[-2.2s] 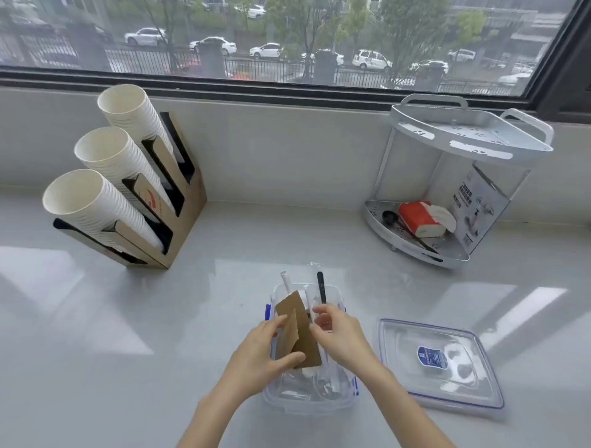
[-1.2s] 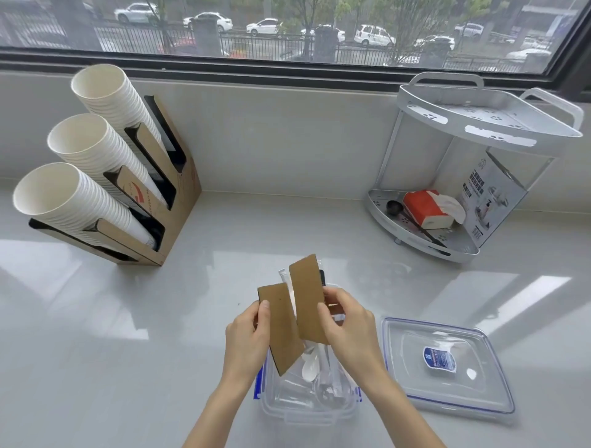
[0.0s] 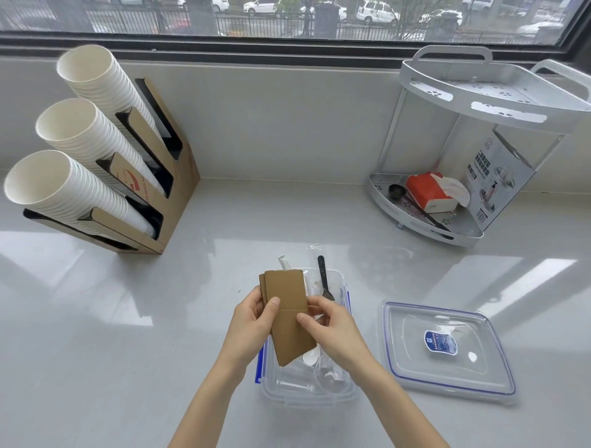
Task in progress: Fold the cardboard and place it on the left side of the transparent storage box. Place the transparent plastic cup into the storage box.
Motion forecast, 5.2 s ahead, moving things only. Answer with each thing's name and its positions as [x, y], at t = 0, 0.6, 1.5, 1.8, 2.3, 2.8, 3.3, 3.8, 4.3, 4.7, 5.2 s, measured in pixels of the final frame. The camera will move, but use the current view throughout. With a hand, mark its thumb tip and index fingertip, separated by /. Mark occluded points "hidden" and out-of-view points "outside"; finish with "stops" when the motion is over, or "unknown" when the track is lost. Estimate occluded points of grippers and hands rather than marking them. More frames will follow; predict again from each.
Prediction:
brown cardboard sleeves: [288, 316] [289, 311] [248, 330] [251, 328] [273, 348] [281, 351] [282, 357] [281, 371] stops
clear plastic cup: [295, 379] [295, 379] [293, 365] [301, 332] [319, 322] [318, 330] [321, 331] [328, 342] [334, 343] [328, 347] [302, 328]
clear plastic cup: [332, 374] [332, 374] [332, 374] [332, 374] [332, 374] [332, 374] [332, 374] [332, 374] [336, 372] [328, 354] [303, 333]
left hand: [278, 293]/[287, 282] [275, 309]/[282, 305] [240, 316]/[243, 310] [243, 313]/[242, 296] [268, 330]/[268, 321] [278, 329]/[270, 297] [277, 330]/[272, 297] [314, 355]/[317, 327] [336, 380]/[338, 345] [326, 364]/[324, 332] [309, 345]/[302, 319]
right hand: [298, 310]/[290, 297] [301, 303]/[296, 299] [284, 361]/[279, 347] [304, 338]/[300, 333] [323, 323]/[324, 318] [322, 332]/[322, 327] [326, 332]/[327, 327] [339, 356]/[340, 349] [347, 361]/[347, 355] [341, 361]/[340, 352] [340, 310]/[332, 299]

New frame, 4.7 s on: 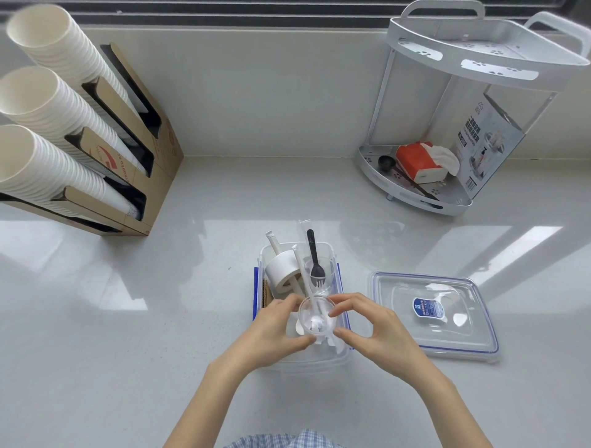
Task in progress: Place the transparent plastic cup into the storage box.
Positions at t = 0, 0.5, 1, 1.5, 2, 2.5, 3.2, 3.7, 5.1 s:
clear plastic cup: [318, 317] [291, 299] [281, 293] [276, 290] [287, 294] [289, 294] [291, 311] [286, 330] [290, 342]
clear plastic cup: [317, 322] [291, 303] [281, 297] [275, 294] [286, 297] [288, 298] [291, 316] [286, 334] [290, 345]
clear plastic cup: [319, 266] [319, 266] [313, 290] [319, 302] [309, 255] [289, 286] [290, 306] [285, 326] [290, 338]
left hand: [316, 334]/[314, 303] [299, 316]/[291, 291] [286, 307]/[278, 287] [284, 301]/[274, 279] [293, 306]/[285, 283] [298, 305]/[289, 287] [298, 311]/[291, 282] [297, 323]/[296, 297] [294, 327]/[298, 305]
right hand: [331, 329]/[329, 320] [329, 281]/[322, 271] [318, 282]/[310, 281] [330, 280]/[318, 283] [333, 252]/[322, 252] [297, 290]/[288, 293] [291, 301]/[285, 297] [285, 316]/[282, 318] [313, 313]/[299, 309]

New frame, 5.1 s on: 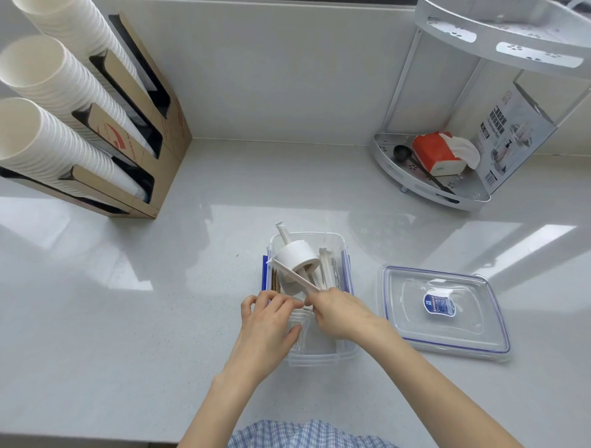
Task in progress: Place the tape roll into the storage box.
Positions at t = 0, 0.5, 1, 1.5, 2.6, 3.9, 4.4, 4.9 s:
white tape roll: [297, 260] [301, 254] [305, 248] [302, 245] [293, 223] [295, 247] [298, 252] [302, 254]
bunch of white wrapped utensils: [316, 280] [322, 292] [322, 292] [323, 293] [319, 269] [328, 279] [325, 290] [327, 305]
left hand: [303, 318]/[307, 296] [293, 257]/[289, 242] [309, 255]/[297, 230] [302, 252]/[289, 225] [297, 230]/[276, 208] [294, 244]/[276, 224] [297, 248]/[279, 227] [295, 240]/[289, 239]
right hand: [322, 305]/[307, 299] [323, 257]/[313, 247] [313, 259]/[306, 236] [305, 266]/[313, 262] [318, 250]/[302, 257] [327, 279]/[316, 279] [326, 274]/[337, 269] [315, 255]/[312, 241]

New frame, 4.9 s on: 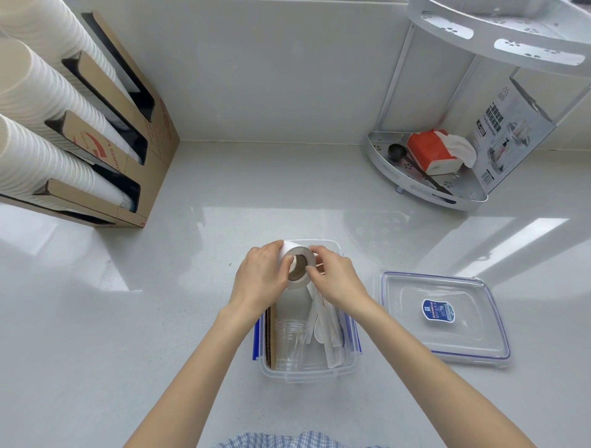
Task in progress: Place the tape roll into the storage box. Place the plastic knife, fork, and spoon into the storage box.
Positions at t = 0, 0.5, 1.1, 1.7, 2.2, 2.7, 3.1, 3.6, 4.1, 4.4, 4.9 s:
white tape roll: [296, 265] [295, 273] [294, 270] [291, 271] stops
black plastic fork: hidden hidden hidden hidden hidden hidden hidden hidden [333, 305] [323, 300] [347, 291]
white plastic spoon: [320, 323] [320, 323] [320, 323] [320, 323] [320, 323] [320, 323] hidden hidden hidden hidden [309, 278]
bunch of white wrapped utensils: [325, 319] [325, 319] [325, 319] [325, 319] [325, 319] [328, 308] [330, 309] [331, 310] [330, 292] [320, 282] [298, 280]
left hand: [289, 250]/[283, 248] [288, 251]/[284, 249] [289, 254]/[285, 241] [299, 283]/[293, 275] [291, 274]/[291, 266] [321, 295]/[308, 300] [339, 290]/[320, 294] [346, 295]/[334, 294] [330, 283]/[342, 288] [323, 278]/[338, 282] [305, 256]/[316, 252]
right hand: [310, 265]/[307, 249] [313, 267]/[312, 273] [314, 260]/[317, 259] [310, 270]/[309, 258] [327, 265]/[312, 249] [348, 277]/[343, 264] [344, 277]/[341, 267] [344, 276]/[342, 265] [348, 267]/[345, 258] [326, 272]/[326, 263] [340, 263]/[332, 253]

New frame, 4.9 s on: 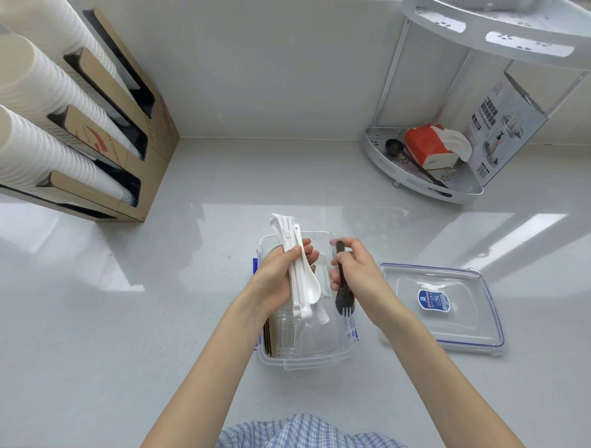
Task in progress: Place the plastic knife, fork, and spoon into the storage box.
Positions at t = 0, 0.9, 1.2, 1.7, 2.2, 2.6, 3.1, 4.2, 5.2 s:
black plastic fork: [344, 280] [351, 273] [360, 273] [366, 277] [363, 280] [361, 279] [358, 280] [320, 307] [315, 310]
white plastic spoon: [307, 268] [336, 259] [352, 259] [355, 263] [353, 265] [352, 264] [347, 266] [314, 286] [314, 299]
bunch of white wrapped utensils: [295, 268] [293, 272] [308, 277] [329, 295] [326, 301] [326, 301] [329, 307] [335, 304] [335, 304]
left hand: [303, 246]/[313, 242] [298, 247]/[308, 247] [308, 242]/[318, 252] [332, 280]/[326, 269] [333, 288]/[326, 283] [340, 283]/[331, 286] [334, 279]/[341, 281] [308, 273]/[319, 269] [300, 261]/[312, 261]
right hand: [336, 253]/[328, 243] [337, 249]/[330, 243] [349, 248]/[337, 247] [353, 252]/[340, 249] [350, 254]/[339, 251] [350, 253]/[340, 250] [345, 255]/[334, 251] [307, 298]/[309, 291] [324, 279]/[312, 268]

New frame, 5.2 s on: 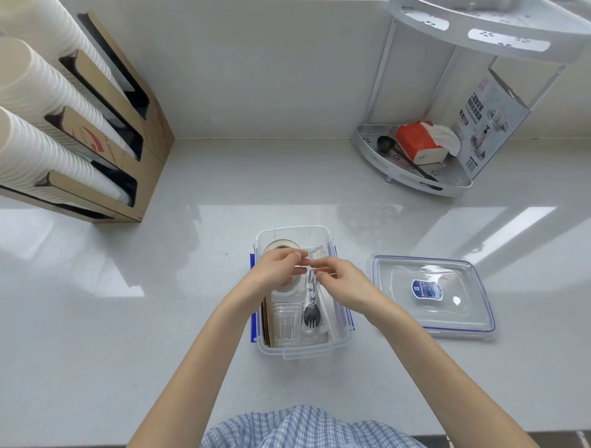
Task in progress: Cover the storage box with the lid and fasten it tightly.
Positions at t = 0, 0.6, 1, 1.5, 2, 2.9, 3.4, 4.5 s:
clear lid with blue trim: [432, 295] [432, 295] [433, 294] [429, 294] [452, 267] [304, 266] [299, 283] [299, 282]
left hand: [296, 253]/[308, 253] [390, 260]/[388, 243] [413, 290]/[393, 245] [410, 300]/[383, 246] [405, 249]/[388, 250] [267, 275]/[269, 277] [262, 288]/[258, 284] [266, 289]/[256, 277]
right hand: [320, 270]/[308, 260] [427, 278]/[419, 266] [462, 307]/[502, 296] [479, 303]/[499, 288] [521, 250]/[532, 246] [333, 258]/[342, 239] [324, 270]/[329, 254] [329, 265]/[339, 250]

